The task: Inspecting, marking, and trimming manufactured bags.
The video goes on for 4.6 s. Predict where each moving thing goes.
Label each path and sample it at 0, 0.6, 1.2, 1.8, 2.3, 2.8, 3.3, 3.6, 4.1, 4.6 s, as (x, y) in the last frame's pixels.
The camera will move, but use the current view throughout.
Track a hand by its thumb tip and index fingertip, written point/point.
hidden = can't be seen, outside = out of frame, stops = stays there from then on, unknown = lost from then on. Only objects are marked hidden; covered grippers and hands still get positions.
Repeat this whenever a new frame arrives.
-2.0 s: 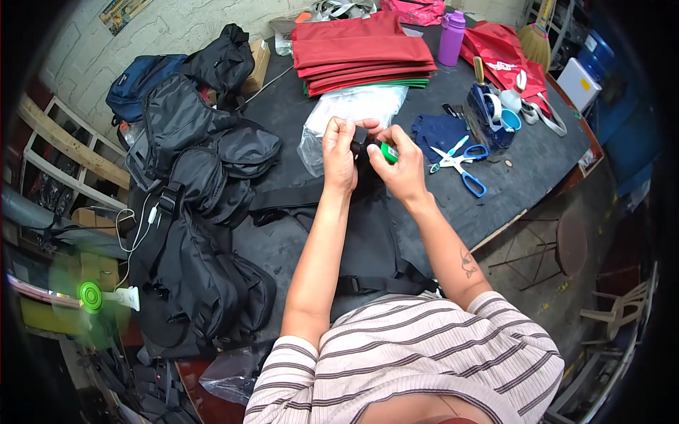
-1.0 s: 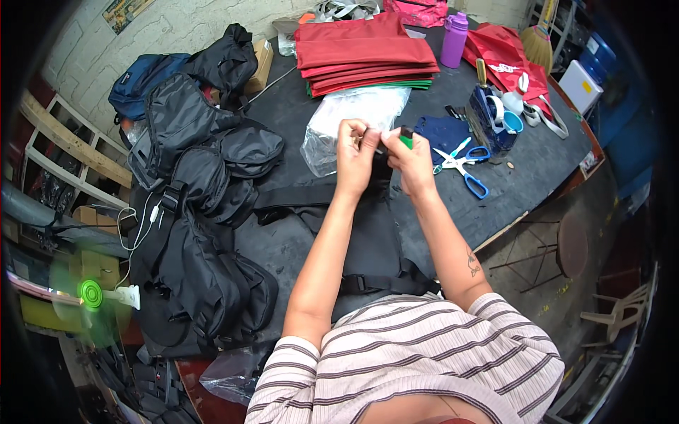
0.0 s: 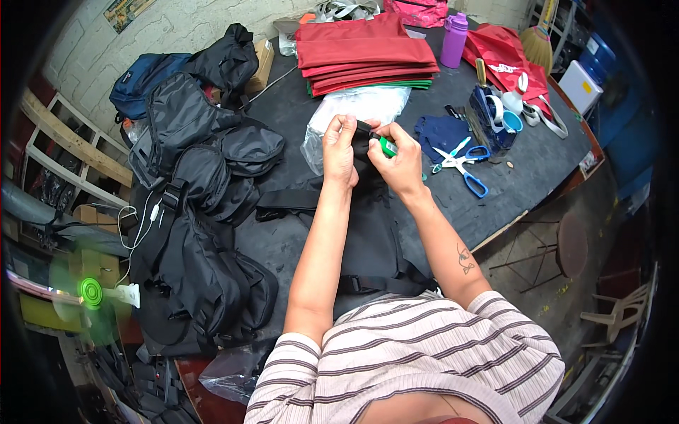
green lighter: (387, 147) (384, 146) (386, 143) (452, 197) (457, 202) (457, 202) (454, 197) (457, 191) (394, 203) (395, 200)
black sling bag: (366, 235) (365, 236) (365, 235) (348, 203) (339, 189) (343, 188) (348, 182) (337, 183) (326, 183) (326, 183)
left hand: (348, 115)/(358, 124) (346, 114)/(355, 124) (341, 105)/(349, 113) (362, 132)/(366, 131) (373, 236)/(378, 227) (332, 260)/(325, 265) (369, 221)/(365, 210) (385, 207)/(383, 202) (361, 176)/(361, 188) (349, 176)/(367, 185)
right hand: (373, 143)/(380, 136) (371, 142)/(378, 136) (369, 138)/(378, 135) (436, 196)/(445, 182) (410, 209)/(408, 180) (412, 202)/(408, 188) (449, 193)/(456, 184) (451, 195)/(457, 188) (381, 200)/(392, 194) (383, 195)/(394, 191)

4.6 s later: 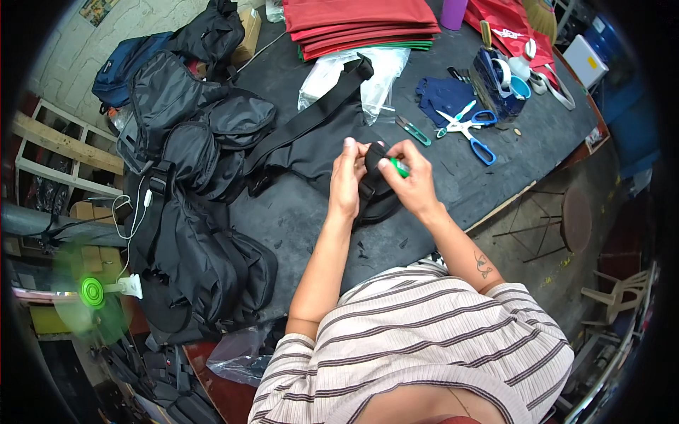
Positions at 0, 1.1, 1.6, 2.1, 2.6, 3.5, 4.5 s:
green lighter: (398, 167) (444, 162) (452, 171) stops
black sling bag: (320, 151) (159, 257) (200, 253) (233, 261) (254, 291) (262, 336) (262, 373)
pile of black bags: (206, 261) (206, 261) (206, 261) (161, 318) (188, 327) (196, 376) (223, 398)
large clear plastic sack: (240, 355) (240, 355) (240, 355) (240, 355) (266, 362) (294, 394) (296, 392)
left hand: (345, 142)/(366, 151) (145, 287)/(122, 285) (214, 273)/(175, 277) (219, 284)/(200, 278) (264, 382)/(247, 384) (256, 372)/(255, 367) (222, 367)/(222, 371)
right hand: (384, 161)/(395, 157) (427, 153)/(435, 143) (225, 256)/(240, 212) (242, 246)/(246, 229) (254, 277)/(239, 257) (265, 333)/(233, 320) (293, 337)/(259, 349)

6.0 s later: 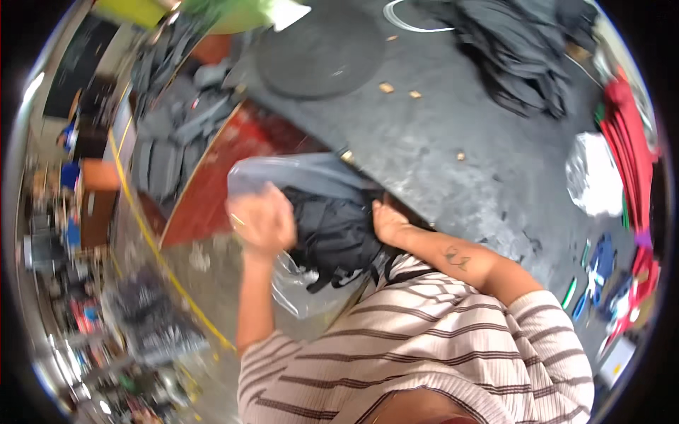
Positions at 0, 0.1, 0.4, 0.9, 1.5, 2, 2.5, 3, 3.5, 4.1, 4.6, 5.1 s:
black sling bag: (331, 233) (341, 235) (326, 225) (307, 212) hidden hidden hidden hidden hidden hidden hidden hidden
pile of black bags: (324, 225) (332, 219) (311, 216) (303, 204) hidden hidden hidden hidden hidden hidden hidden hidden
left hand: (278, 196)/(269, 190) (330, 228)/(329, 223) (350, 263)/(343, 231) (360, 204)/(354, 190) (452, 230)/(449, 221) (538, 288)/(555, 276) (528, 286)/(545, 274) (541, 286)/(550, 277) (544, 282)/(551, 274) (525, 282)/(545, 270) (540, 286)/(555, 270) (539, 283)/(558, 272)
right hand: (377, 206)/(385, 200) (375, 204)/(384, 199) (360, 213)/(360, 206) (353, 213)/(352, 203) (614, 308)/(626, 281) (605, 327)/(609, 325) (612, 295)/(619, 300) (609, 314)/(617, 310) (610, 320)/(608, 320) (597, 337)/(596, 338) (613, 355)/(610, 356) unknown

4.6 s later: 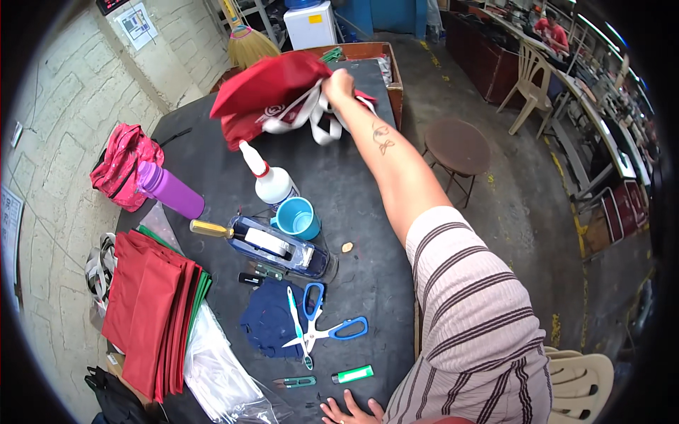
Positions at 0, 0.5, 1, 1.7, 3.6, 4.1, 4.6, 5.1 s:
bunch of red logo tote bags: (271, 95) (310, 22) (290, 11) outside outside outside stops
red logo tote bag with gray handles: hidden (304, 95) (331, 151) (331, 151) hidden hidden outside hidden
left hand: (374, 396)/(346, 390) (371, 394)/(345, 388) (369, 391)/(339, 387) outside outside unknown
right hand: (328, 79)/(333, 80) outside outside unknown

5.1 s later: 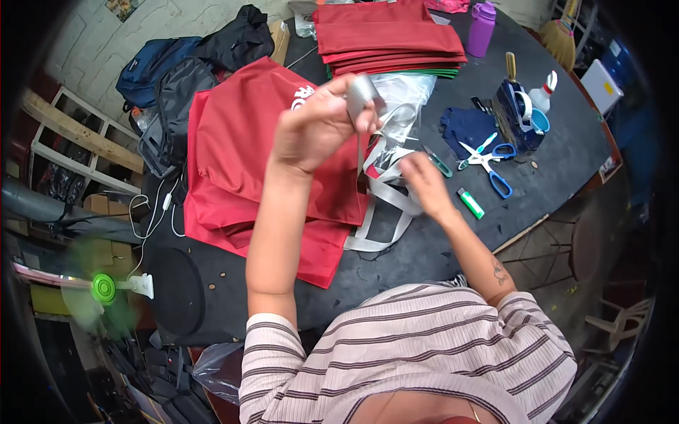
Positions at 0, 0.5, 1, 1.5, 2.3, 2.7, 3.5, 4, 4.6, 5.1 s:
red logo tote bag with gray handles: (278, 143) (337, 135) (334, 137) (345, 138) (344, 132) stops
green thread snips: (438, 162) (438, 162) (438, 162) (438, 162) (438, 162) (448, 164) (462, 168) (442, 149) (415, 156) (418, 154)
left hand: (342, 101)/(374, 96) (160, 139)/(166, 136) (202, 168)/(198, 161) (317, 187)/(297, 168) (342, 192)/(329, 173) (366, 150)/(380, 135) (384, 158)/(382, 167) (383, 153)/(378, 159) (385, 151)/(378, 154) (428, 208)/(431, 202)
right hand: (400, 167)/(401, 163) (436, 159)/(438, 167) (369, 200)/(363, 161) (397, 191)/(405, 176) (410, 170)/(409, 163) (429, 180)/(435, 167) (462, 182)/(466, 172) (437, 162)/(443, 154) (404, 163)/(415, 158) (439, 146)/(443, 146)

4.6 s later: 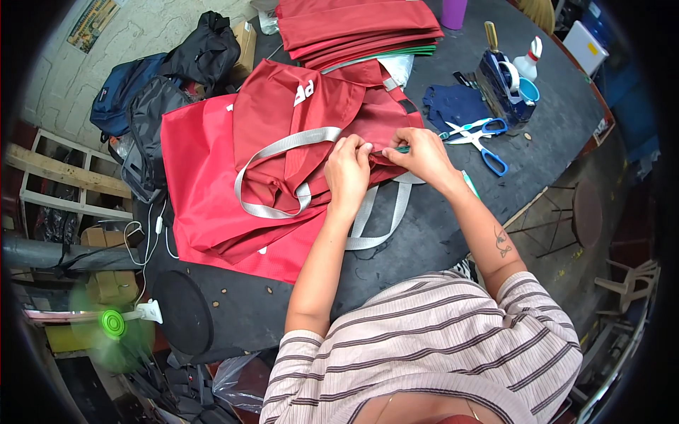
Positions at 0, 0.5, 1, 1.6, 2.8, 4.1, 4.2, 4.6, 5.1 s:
green lighter: (470, 185) (470, 185) (470, 185) (470, 185) (470, 185) (470, 185) (470, 185) (466, 182) (430, 182)
green thread snips: (397, 151) (400, 147) (402, 143) (397, 152) (397, 172) (389, 153) (421, 127) (445, 143) (473, 164)
left hand: (365, 144)/(359, 148) (419, 199)/(422, 193) (360, 149)/(364, 139) (365, 145)/(360, 147) (371, 165)/(372, 165) (363, 155)/(361, 157) (346, 155)/(344, 148) (380, 206)/(389, 179) (397, 189)/(403, 151)
right hand: (388, 153)/(399, 147) (423, 130)/(428, 128) (388, 159)/(406, 142) (392, 156)/(401, 148) (400, 177)/(408, 167) (394, 151)/(400, 153) (422, 131)/(422, 138) (460, 181)/(472, 172) (411, 183)/(421, 180)

